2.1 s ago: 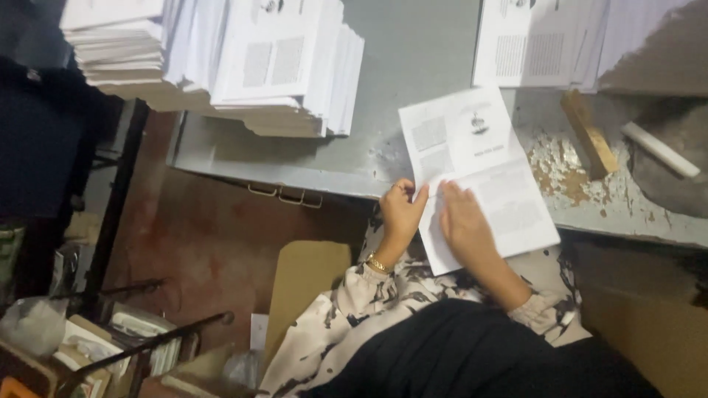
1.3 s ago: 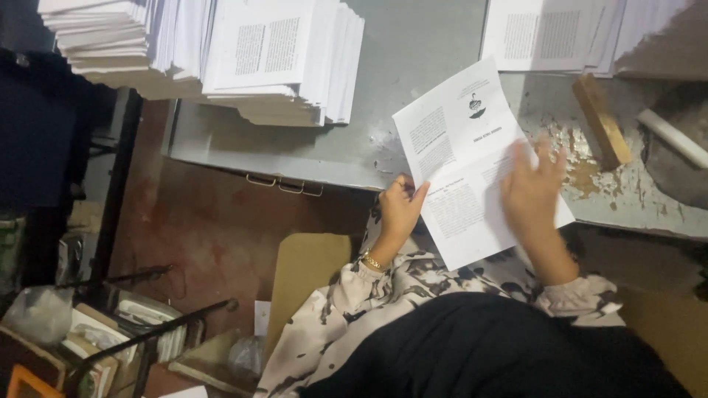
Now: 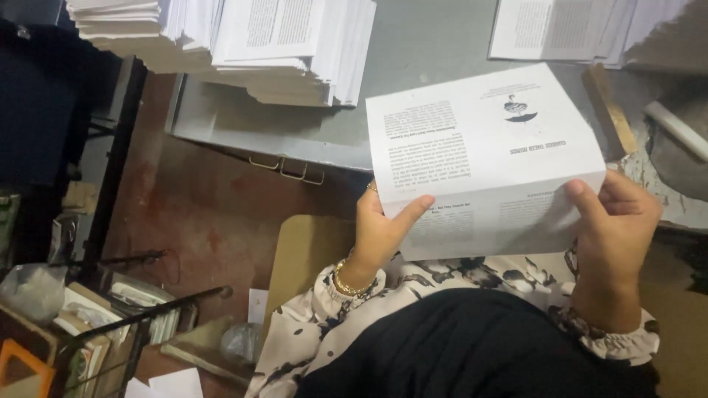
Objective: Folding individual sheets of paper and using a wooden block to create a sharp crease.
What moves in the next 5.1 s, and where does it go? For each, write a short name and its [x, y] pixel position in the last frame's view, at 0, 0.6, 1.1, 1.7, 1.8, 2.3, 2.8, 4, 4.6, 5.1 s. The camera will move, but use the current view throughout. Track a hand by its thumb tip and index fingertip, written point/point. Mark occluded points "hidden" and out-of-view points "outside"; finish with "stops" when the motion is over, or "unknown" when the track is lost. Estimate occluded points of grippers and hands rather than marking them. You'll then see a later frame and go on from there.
printed paper sheet: [487, 168] [444, 150] [490, 143] [446, 157] [442, 162] [433, 174] [428, 169] [448, 180] stops
left hand: [428, 200]/[414, 172] [429, 199]/[415, 202] [502, 219]/[506, 176] [475, 193]/[474, 164] [456, 172]/[448, 145] [405, 192]/[407, 185] [410, 177]/[406, 183] [431, 182]/[422, 187] stops
right hand: [567, 180]/[571, 165] [549, 167]/[585, 128] [525, 190]/[537, 178] [477, 185]/[482, 173] [475, 186]/[475, 175] [473, 189]/[468, 181] [463, 261]/[475, 191] [495, 194]/[505, 181] [501, 204]/[507, 194] [504, 200]/[505, 194]

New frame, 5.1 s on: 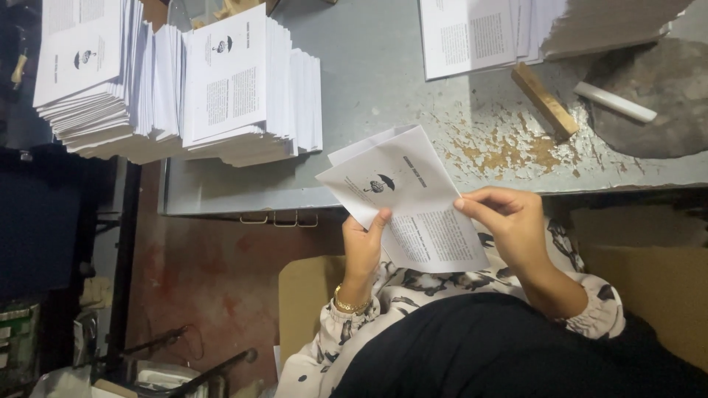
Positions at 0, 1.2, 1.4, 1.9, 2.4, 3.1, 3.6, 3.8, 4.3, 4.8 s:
printed paper sheet: [406, 199] [421, 147] [421, 142] [422, 138] stops
left hand: [392, 207]/[388, 209] [396, 146]/[387, 142] [400, 141]/[388, 138] [395, 134]/[373, 130] [399, 135]/[382, 123] [436, 139]/[423, 138] [447, 144]/[455, 125] [448, 144]/[455, 127] [442, 144]/[453, 126] [427, 143]/[459, 123]
right hand: [451, 203]/[451, 198] [461, 144]/[462, 145] [456, 142]/[459, 144] [457, 136]/[460, 134] [456, 129]/[464, 127] [459, 129]/[468, 128] [462, 130]/[471, 128] [463, 130]/[469, 125] [516, 106]/[530, 71] [532, 105]/[516, 81]

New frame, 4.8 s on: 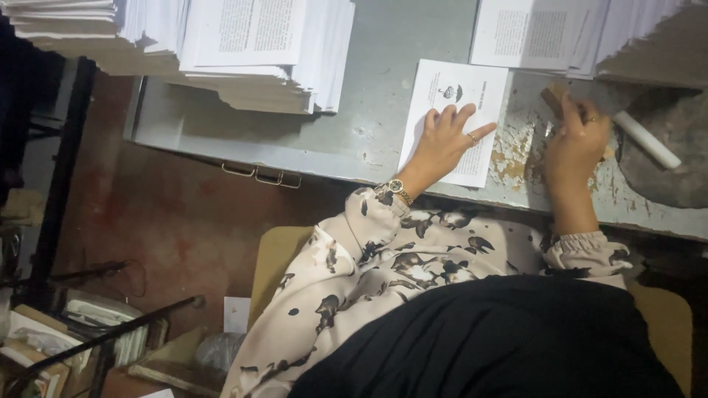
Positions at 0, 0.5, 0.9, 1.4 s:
wooden block: [574, 122] [578, 125] [556, 129] [541, 136]
left hand: [452, 133]/[493, 122] [449, 136]/[493, 124] [475, 143]/[490, 125] [475, 144]/[486, 122]
right hand: [571, 122]/[565, 93] [574, 131]/[568, 99] [545, 130]/[532, 113] [535, 143]/[512, 126]

